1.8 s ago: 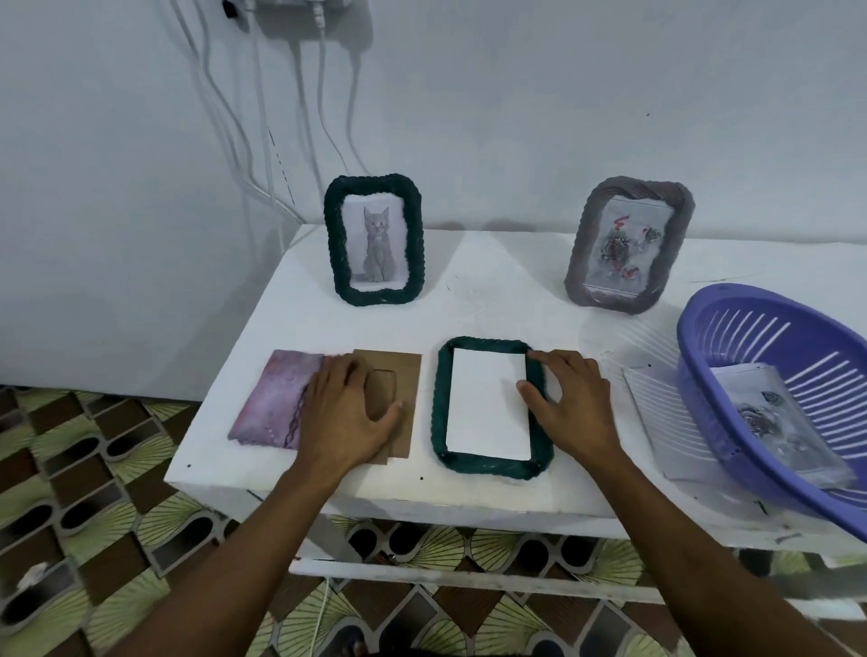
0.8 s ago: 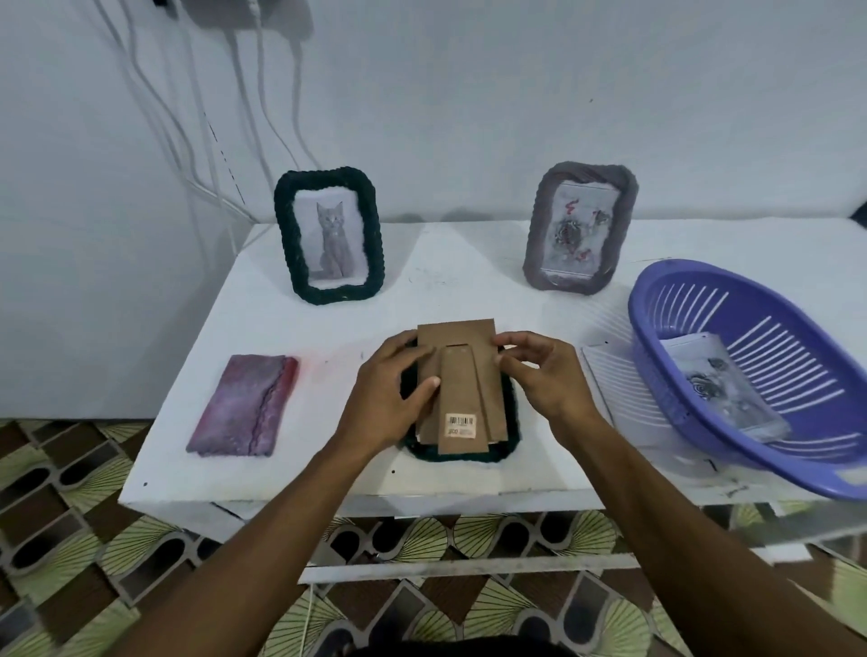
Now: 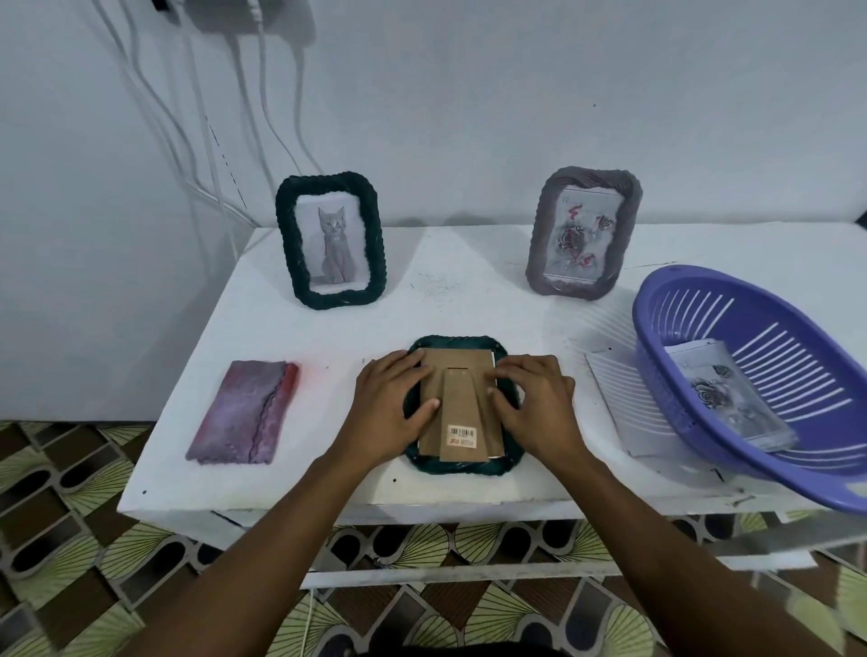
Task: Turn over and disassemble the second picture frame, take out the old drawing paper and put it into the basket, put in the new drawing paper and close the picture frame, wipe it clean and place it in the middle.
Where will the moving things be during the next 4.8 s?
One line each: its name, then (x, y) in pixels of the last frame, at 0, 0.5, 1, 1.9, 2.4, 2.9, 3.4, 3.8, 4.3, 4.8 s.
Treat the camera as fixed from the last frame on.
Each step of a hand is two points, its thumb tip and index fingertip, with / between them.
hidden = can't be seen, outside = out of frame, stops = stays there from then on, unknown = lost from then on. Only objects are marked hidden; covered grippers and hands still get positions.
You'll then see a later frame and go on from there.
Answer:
dark green picture frame: (462, 405) (463, 405) (463, 406) (455, 402) (419, 394) (422, 366) (396, 393) (440, 412) stops
brown cardboard frame backing: (461, 404) (462, 404) (462, 405) (456, 402) (425, 394) hidden hidden hidden hidden hidden
orange flower drawing paper: hidden hidden hidden hidden hidden hidden (402, 390) (444, 408) stops
folded purple and pink cloth: (244, 412) (244, 412) (244, 412) (244, 412) (244, 412) (244, 412) (244, 412) (244, 412) (350, 401) (422, 398)
left hand: (436, 397)/(430, 362) (426, 362)/(420, 339) (429, 363)/(432, 344) (426, 445)/(426, 400) (446, 393)/(439, 352) (456, 359)/(450, 327) (365, 385)/(370, 351) (377, 395)/(372, 362) (372, 380)/(385, 355) (433, 402)/(447, 380)
right hand: (493, 389)/(489, 375) (492, 364)/(494, 345) (490, 362)/(489, 344) (492, 450)/(485, 409) (504, 397)/(500, 368) (517, 379)/(504, 360) (452, 385)/(448, 362) (484, 400)/(482, 374) stops

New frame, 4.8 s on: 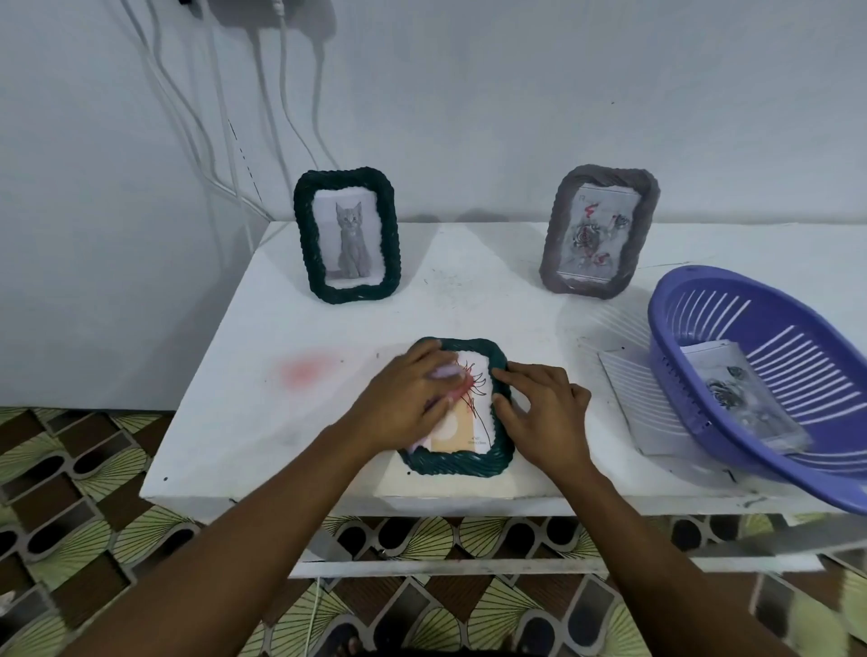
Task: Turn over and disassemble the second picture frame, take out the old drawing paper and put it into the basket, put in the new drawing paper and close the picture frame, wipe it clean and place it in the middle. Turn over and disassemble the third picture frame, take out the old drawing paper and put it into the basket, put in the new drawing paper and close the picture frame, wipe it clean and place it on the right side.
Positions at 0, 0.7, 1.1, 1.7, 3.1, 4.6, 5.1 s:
dark green picture frame: (458, 406) (459, 407) (458, 404) (458, 406) (475, 225) stops
orange flower drawing paper: (459, 405) (459, 405) (459, 405) (459, 405) (476, 229) stops
folded purple and pink cloth: (436, 393) (454, 397) (381, 415) (291, 406) hidden (274, 405) (274, 405)
gray picture frame: (599, 232) (599, 232) (599, 232) (599, 232) (599, 232) (567, 258) (465, 328)
old flower drawing paper: (599, 234) (599, 234) (599, 234) (599, 234) (599, 234) (565, 257) hidden
left hand: (448, 397)/(461, 376) (462, 406)/(487, 392) (392, 402)/(410, 369) (339, 404)/(326, 355) (444, 252)/(469, 204) (577, 325)/(565, 260) (478, 402)/(474, 345)
right hand: (499, 393)/(495, 371) (502, 391)/(495, 370) (502, 391)/(497, 369) (499, 391)/(496, 370) (519, 227)/(510, 205) (610, 232)/(611, 203) (516, 294)/(507, 256)

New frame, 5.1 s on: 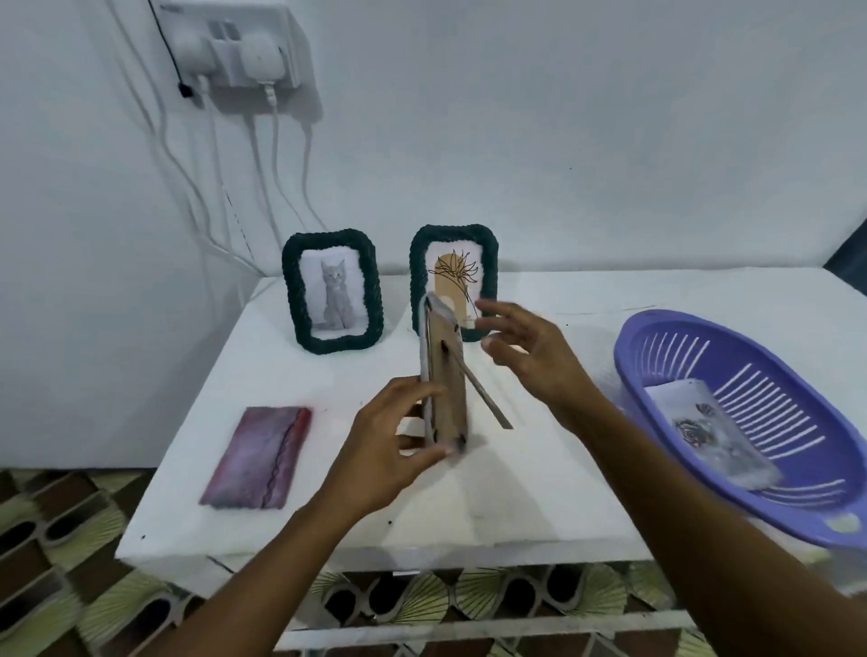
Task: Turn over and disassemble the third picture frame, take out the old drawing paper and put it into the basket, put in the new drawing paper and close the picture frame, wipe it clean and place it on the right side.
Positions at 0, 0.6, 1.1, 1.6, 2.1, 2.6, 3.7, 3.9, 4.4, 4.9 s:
gray picture frame: (439, 375) (443, 447) stops
brown cardboard frame backing: (450, 379) (445, 451) (449, 455) (450, 456) (447, 454) (446, 454) (444, 449) (447, 439) (368, 416) (348, 445)
left hand: (453, 447)/(446, 391) (419, 509)/(407, 454) (413, 399)/(418, 389) (418, 389)/(415, 386) (413, 525)/(408, 484) (413, 519)/(418, 498) (476, 476)/(449, 426) (468, 466)/(442, 408) (385, 437)/(364, 388) (420, 442)/(401, 414)
right hand: (485, 342)/(475, 307) (467, 507)/(474, 466) (481, 397)/(475, 381) (472, 389)/(475, 367) (500, 499)/(494, 477) (492, 519)/(487, 499) (499, 441)/(489, 427) stops

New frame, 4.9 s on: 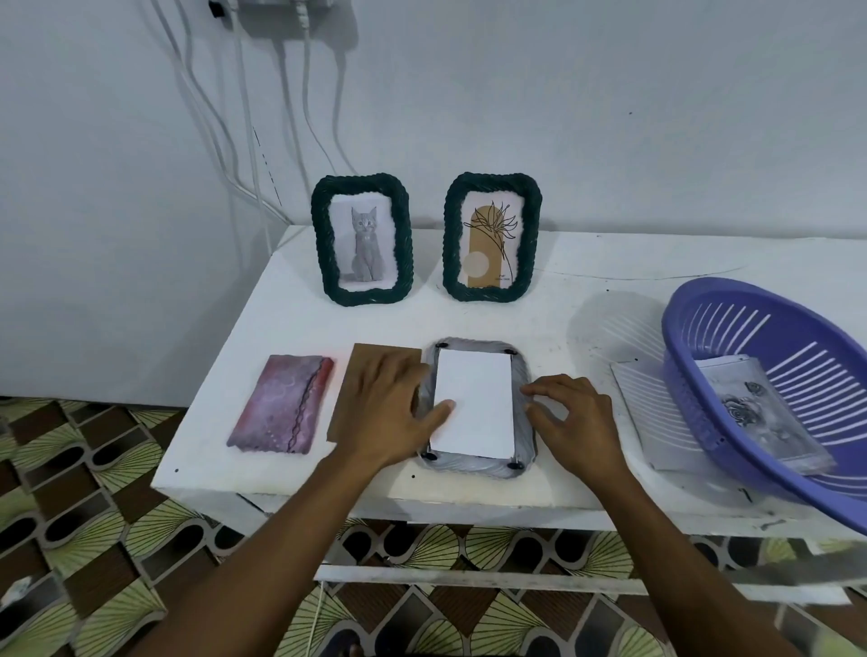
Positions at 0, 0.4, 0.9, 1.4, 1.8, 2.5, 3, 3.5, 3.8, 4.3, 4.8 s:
old flower drawing paper: (473, 404) (449, 395) (523, 351) (660, 407) (663, 421) stops
new drawing paper: (761, 413) (761, 413) (761, 413) (761, 413) (761, 413) (765, 417) (680, 316) (485, 406) (478, 408) (476, 405) (479, 413)
purple plastic basket: (788, 404) (788, 404) (788, 404) (834, 393) (799, 402) stops
left hand: (448, 399)/(428, 370) (433, 395)/(427, 357) (483, 355)/(503, 326) (632, 411)/(641, 378) (648, 407)/(643, 370) (678, 377)/(689, 343) (611, 318)/(600, 271) (455, 384)/(460, 362) (449, 398)/(442, 360) (444, 395)/(442, 360) (396, 397)/(364, 367)
right hand: (529, 407)/(522, 392) (530, 408)/(524, 391) (635, 351)/(631, 330) (736, 343)/(713, 319) (723, 357)/(709, 331) (734, 394)/(733, 364) (674, 285)/(675, 250) (506, 389)/(505, 371) (501, 404)/(507, 377) (502, 399)/(510, 366) (516, 387)/(530, 351)

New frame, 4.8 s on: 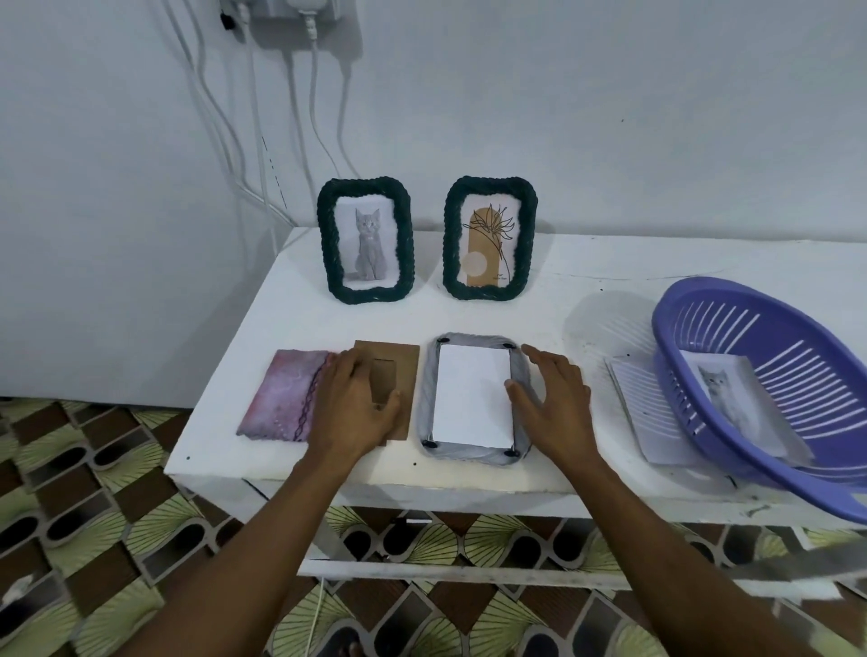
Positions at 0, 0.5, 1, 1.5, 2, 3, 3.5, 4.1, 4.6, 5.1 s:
gray picture frame: (474, 398) (474, 398) (474, 398) (474, 398) (474, 398) (481, 396) (480, 395) (462, 387) (461, 374) (364, 374)
brown cardboard frame backing: (381, 392) (459, 367) (476, 388) (472, 399) (475, 410) (479, 399) (480, 399) (457, 391) (459, 374) hidden
new drawing paper: (473, 396) (473, 396) hidden hidden hidden hidden hidden hidden hidden (368, 369)
left hand: (398, 390)/(368, 362) (473, 363)/(445, 332) (444, 383)/(448, 348) (445, 387)/(446, 362) (450, 398)/(446, 373) (451, 379)/(448, 346) (448, 444)/(451, 404) (432, 404)/(436, 372) (528, 407)/(517, 368) (334, 381)/(348, 347)
right hand: (513, 380)/(526, 346) (487, 344)/(487, 323) (505, 365)/(504, 352) (504, 373)/(499, 355) (506, 394)/(502, 379) (516, 376)/(516, 348) (516, 455)/(509, 412) (508, 404)/(505, 379) (550, 404)/(546, 381) (472, 392)/(465, 369)

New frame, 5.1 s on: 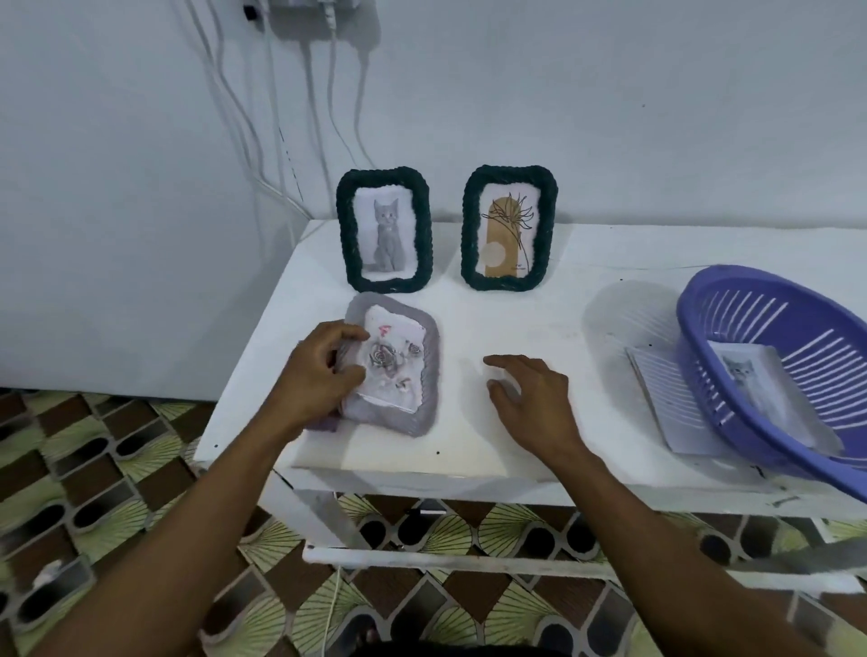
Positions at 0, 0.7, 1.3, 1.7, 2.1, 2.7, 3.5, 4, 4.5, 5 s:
folded purple and pink cloth: (325, 406) (325, 406) (421, 367) (449, 425) (479, 381) (492, 402) (471, 385) (341, 377) (329, 381) (442, 367)
gray picture frame: (387, 363) (488, 393) stops
new drawing paper: (390, 359) (491, 389) stops
left hand: (358, 370)/(371, 337) (415, 383)/(408, 352) (439, 350)/(450, 326) (465, 424)/(475, 408) (491, 391)/(502, 377) (497, 411)/(514, 397) (479, 393)/(494, 380) (353, 367)/(353, 352) (348, 390)/(346, 342) (452, 372)/(466, 352)
right hand: (494, 381)/(486, 359) (530, 389)/(526, 368) stops

